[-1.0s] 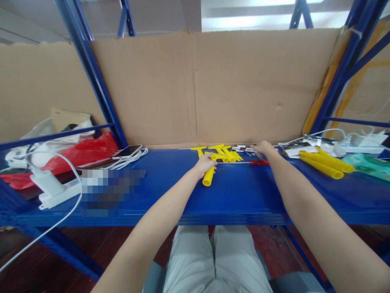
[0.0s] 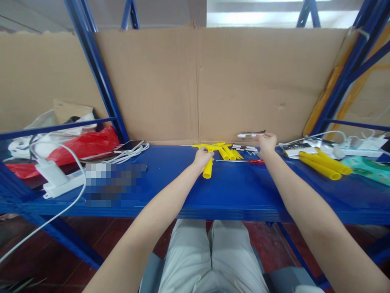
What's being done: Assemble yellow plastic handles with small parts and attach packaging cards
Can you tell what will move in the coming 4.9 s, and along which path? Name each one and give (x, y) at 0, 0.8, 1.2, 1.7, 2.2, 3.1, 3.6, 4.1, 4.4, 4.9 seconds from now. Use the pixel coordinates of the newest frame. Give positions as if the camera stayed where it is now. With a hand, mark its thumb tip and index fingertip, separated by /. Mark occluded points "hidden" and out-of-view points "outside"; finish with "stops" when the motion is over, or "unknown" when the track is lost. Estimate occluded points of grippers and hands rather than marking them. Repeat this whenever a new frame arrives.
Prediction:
yellow plastic scraper handle: (208, 166) (194, 150) (193, 147) (212, 151) (220, 162) (226, 165) (228, 166) (230, 170) stops
black and white packaging card: (251, 135) (217, 143) (212, 146) (211, 145) (213, 143) (216, 140) (215, 143) (214, 147) (213, 148) (211, 149)
left hand: (214, 153)/(210, 146) (191, 143)/(190, 140) (192, 143)/(186, 138) (199, 142)/(198, 139) (205, 142)/(208, 142) (211, 143)/(214, 142) (211, 144)/(212, 144) (212, 150)/(208, 141) (211, 152)/(206, 141) (211, 153)/(201, 140)
right hand: (255, 134)/(259, 130) (229, 143)/(231, 143) (224, 147)/(225, 147) (222, 147)/(225, 147) (223, 146)/(226, 147) (227, 145)/(228, 144) (225, 146)/(227, 145) (225, 149)/(227, 146) (221, 150)/(222, 148) (217, 160)/(215, 154)

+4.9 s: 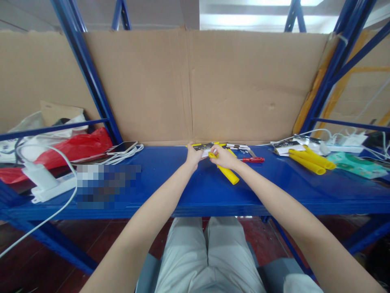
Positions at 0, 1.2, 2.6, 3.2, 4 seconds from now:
yellow plastic scraper handle: (224, 169) (227, 169) (307, 158) stops
black and white packaging card: (204, 149) (208, 144) (294, 144) stops
left hand: (205, 153)/(195, 140) (205, 145)/(194, 140) (204, 150)/(197, 143) (215, 161)/(217, 164) (201, 157)/(200, 151)
right hand: (211, 159)/(209, 154) (213, 158)/(204, 155) (306, 149)/(297, 148) (263, 125)/(255, 122) (239, 148)/(232, 149)

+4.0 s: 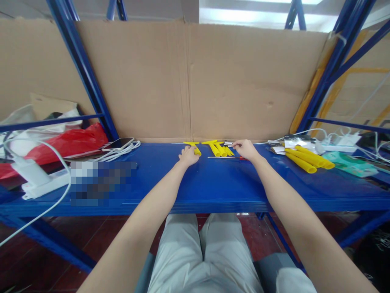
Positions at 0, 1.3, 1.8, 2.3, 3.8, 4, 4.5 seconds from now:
yellow plastic scraper handle: (195, 148) (187, 157) (185, 158) stops
red-handled screwdriver: (238, 158) (238, 158) (238, 158) (254, 159) (259, 160) stops
left hand: (198, 155)/(198, 149) (194, 159)/(196, 151) (194, 158)/(201, 154) stops
right hand: (236, 146)/(229, 147) (241, 147)/(235, 149) (245, 155)/(243, 154) (260, 155)/(261, 152) (249, 156)/(254, 153) stops

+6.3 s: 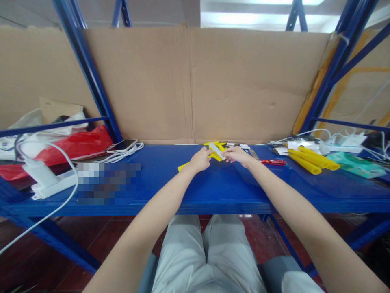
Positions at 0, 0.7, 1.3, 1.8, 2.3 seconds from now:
left hand: (208, 158)/(215, 151) (210, 159)/(216, 151) (211, 159)/(218, 153) (212, 161)/(220, 157) (212, 160)/(222, 156)

